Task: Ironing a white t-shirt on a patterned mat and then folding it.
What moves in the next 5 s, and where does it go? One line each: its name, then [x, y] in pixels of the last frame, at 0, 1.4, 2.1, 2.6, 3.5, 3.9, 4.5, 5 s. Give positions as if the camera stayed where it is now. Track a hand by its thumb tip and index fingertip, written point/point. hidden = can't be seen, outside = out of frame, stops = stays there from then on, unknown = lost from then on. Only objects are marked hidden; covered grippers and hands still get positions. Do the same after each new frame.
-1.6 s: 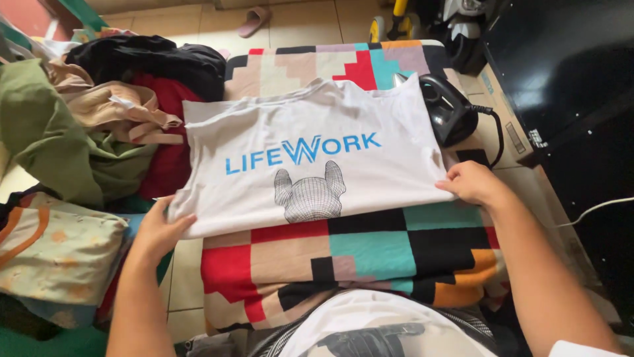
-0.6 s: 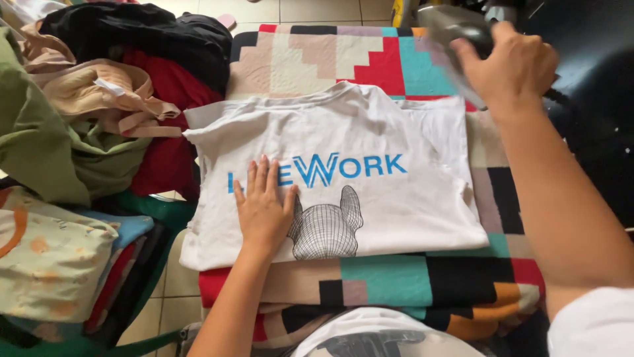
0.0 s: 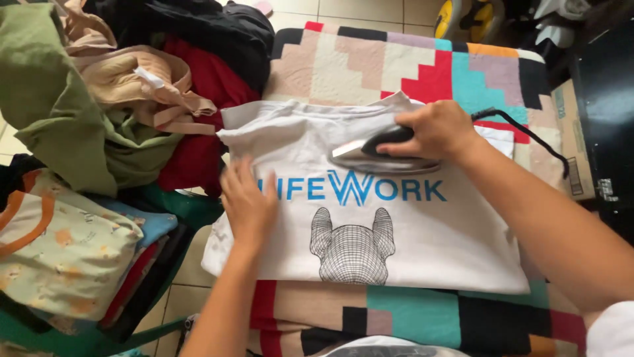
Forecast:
white printed t-shirt: [367, 198] [351, 196] [347, 195] [347, 199] [365, 204] [359, 207] [358, 150] [610, 30]
black clothes iron: [391, 152] [309, 127] [277, 137] [288, 138] [497, 117] [534, 121] stops
left hand: [272, 178]/[247, 158] [220, 129]/[194, 92] [213, 129]/[191, 94] [208, 128]/[188, 95] [258, 132]/[246, 113] [262, 141]/[262, 134] outside unknown
right hand: [383, 147]/[409, 128] [295, 129]/[319, 111] [261, 141]/[287, 119] [271, 137]/[301, 120] [484, 95]/[511, 65] [367, 159]/[372, 141] outside unknown

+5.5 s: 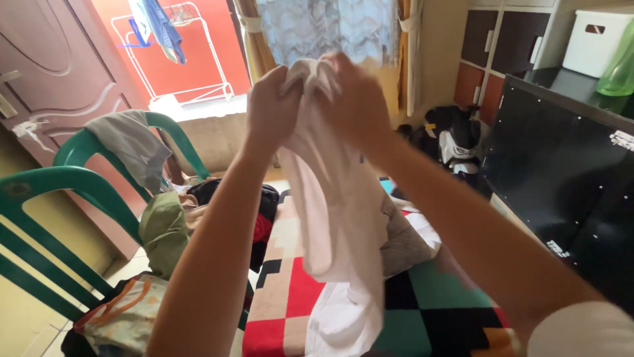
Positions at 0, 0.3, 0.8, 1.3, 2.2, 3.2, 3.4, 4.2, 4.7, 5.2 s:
white printed t-shirt: [337, 203] [316, 197] [293, 188] [327, 278] [336, 294] [344, 153] [356, 147] [351, 136] [365, 245] [371, 255]
left hand: [299, 80]/[290, 87] [272, 78]/[262, 72] [134, 119]/[134, 125] [190, 245]/[190, 252] [192, 296]/[177, 309] [118, 89]/[91, 95] [104, 67]/[75, 73] [125, 183]/[104, 183] [209, 303]/[195, 301] [267, 287]/[262, 274]
right hand: [314, 94]/[329, 66] [345, 169]/[349, 123] [468, 155]/[463, 156] [441, 206]/[447, 187] [445, 245]/[443, 246] [547, 33]/[568, 23] [561, 16]/[586, 13] [567, 69]/[588, 58] [515, 286]/[518, 280] [501, 291]/[521, 294]

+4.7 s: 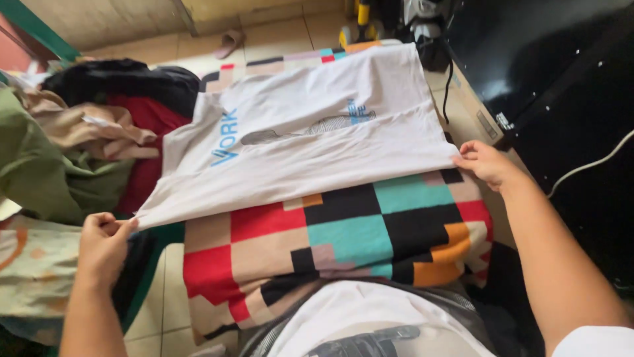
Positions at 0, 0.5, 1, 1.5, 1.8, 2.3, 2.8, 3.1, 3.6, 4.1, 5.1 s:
white printed t-shirt: [307, 134] [315, 146] [320, 153] [328, 163] [316, 160] stops
black clothes iron: hidden hidden hidden hidden [452, 53] [393, 165] [401, 153] [393, 159] [407, 142] [386, 147] [300, 161]
left hand: [134, 219]/[116, 219] [199, 194]/[189, 182] [278, 173]/[273, 158] [275, 167]/[272, 151] [277, 162]/[273, 154] [280, 171]/[274, 164] [271, 170]/[262, 170] [272, 172]/[263, 172] [269, 171]/[261, 174] [268, 178]/[260, 177] [252, 170]/[252, 174]
right hand: [454, 159]/[457, 153] [442, 165]/[459, 165] [407, 70]/[411, 63] [387, 67]/[392, 62] [446, 47]/[469, 43] [375, 178]/[398, 166] [384, 164]/[403, 152] [378, 172]/[398, 160] [404, 160]/[425, 146] [387, 168]/[407, 150] [300, 174]/[323, 158]

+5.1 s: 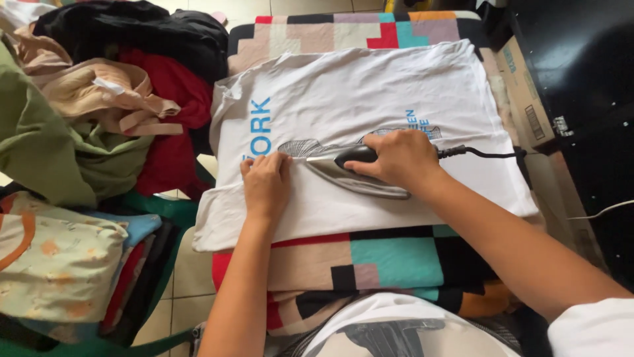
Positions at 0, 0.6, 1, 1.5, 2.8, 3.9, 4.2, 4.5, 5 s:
white printed t-shirt: [352, 139] [352, 139] [379, 141] [382, 133] [384, 140] [378, 147] [370, 147] [378, 148] [367, 145]
black clothes iron: [362, 171] [474, 78] [463, 62] [451, 69] [444, 64] [430, 59] [352, 64] [434, 60] [366, 60]
left hand: [289, 158]/[287, 161] [276, 89]/[272, 80] [273, 66]/[267, 66] [307, 53]/[288, 61] [295, 48]/[288, 61] [285, 55]/[279, 63] [285, 54]/[278, 61] stops
right hand: [347, 173]/[375, 156] [460, 59]/[488, 62] [452, 44]/[479, 40] [444, 61]/[467, 44] [439, 59]/[461, 45] [420, 55]/[439, 45] [340, 59]/[362, 46] [420, 53]/[438, 48] [352, 56]/[374, 47]

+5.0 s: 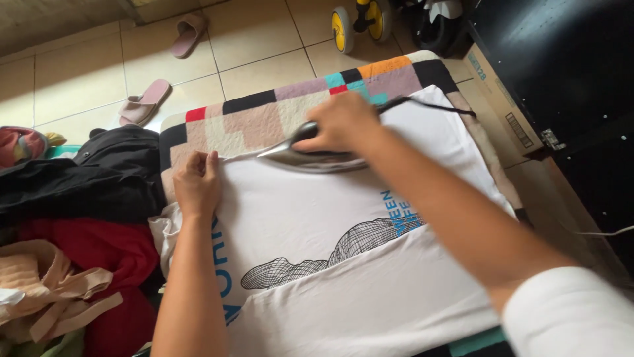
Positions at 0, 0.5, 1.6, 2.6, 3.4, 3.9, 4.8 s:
white printed t-shirt: [342, 248] [357, 246] [348, 243] [337, 239] [344, 244] [345, 274] [338, 260]
black clothes iron: [315, 149] [430, 119] [384, 132] [332, 150] [442, 158] [444, 281] [304, 199]
left hand: [214, 153]/[210, 161] [217, 154]/[212, 160] [215, 154]/[212, 161] [214, 153]/[212, 159] [218, 157]/[212, 163] [316, 278]/[314, 260] [167, 240]/[151, 238]
right hand: [297, 151]/[322, 129] [422, 116]/[441, 93] [370, 134]/[390, 119] [316, 152]/[330, 127] [428, 139]/[459, 137] [445, 284]/[469, 253] [282, 204]/[303, 169]

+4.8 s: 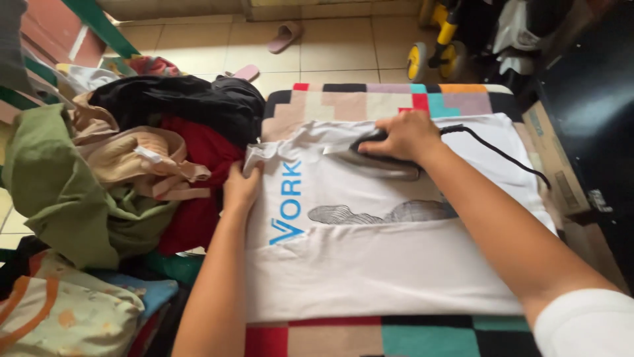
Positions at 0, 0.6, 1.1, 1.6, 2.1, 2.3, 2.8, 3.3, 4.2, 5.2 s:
white printed t-shirt: [381, 223] [373, 222] [373, 222] [383, 222] [377, 222] [376, 221] [376, 218] [382, 221] [379, 265] [376, 247]
black clothes iron: [376, 156] [340, 141] [329, 140] [463, 126] [394, 103] [392, 101] [411, 101] stops
left hand: [258, 164]/[243, 162] [228, 146]/[228, 155] [228, 148]/[226, 155] [234, 156]/[224, 159] [251, 154]/[235, 143] [249, 155]/[248, 150] [246, 150]/[246, 146] [242, 158]/[241, 151] [232, 241]/[227, 228] [230, 192]/[201, 198]
right hand: [361, 153]/[381, 135] [326, 138]/[344, 123] [313, 133]/[338, 119] [456, 121]/[473, 104] [382, 98]/[393, 83] [392, 99]/[397, 78] [432, 94]/[432, 89] [481, 147]/[478, 144] [518, 266]/[513, 248] [487, 217]/[505, 201]

